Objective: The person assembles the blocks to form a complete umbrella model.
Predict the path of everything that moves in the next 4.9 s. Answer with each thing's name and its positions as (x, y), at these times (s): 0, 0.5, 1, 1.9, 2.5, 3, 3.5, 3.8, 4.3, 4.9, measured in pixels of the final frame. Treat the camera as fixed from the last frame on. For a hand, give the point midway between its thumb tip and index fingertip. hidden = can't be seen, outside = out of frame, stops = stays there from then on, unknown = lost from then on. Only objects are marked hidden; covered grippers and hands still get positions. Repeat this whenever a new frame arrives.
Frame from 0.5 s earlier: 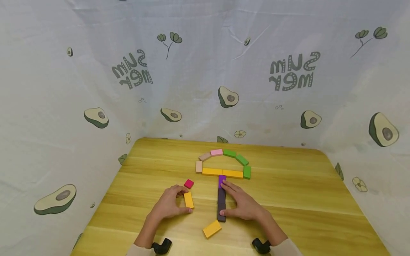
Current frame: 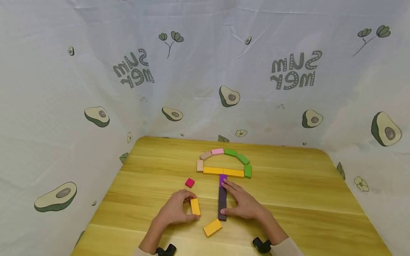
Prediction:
yellow rectangular block: (195, 207) (197, 216) (197, 218) stops
left hand: (205, 210) (208, 220) (207, 216) unknown

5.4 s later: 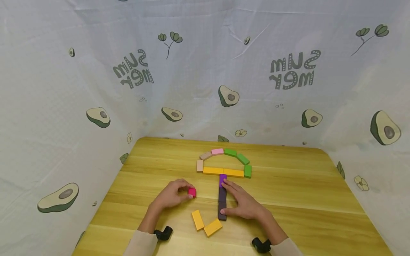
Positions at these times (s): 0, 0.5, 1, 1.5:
small red cube block: (192, 193) (196, 201) stops
left hand: (201, 195) (204, 204) stops

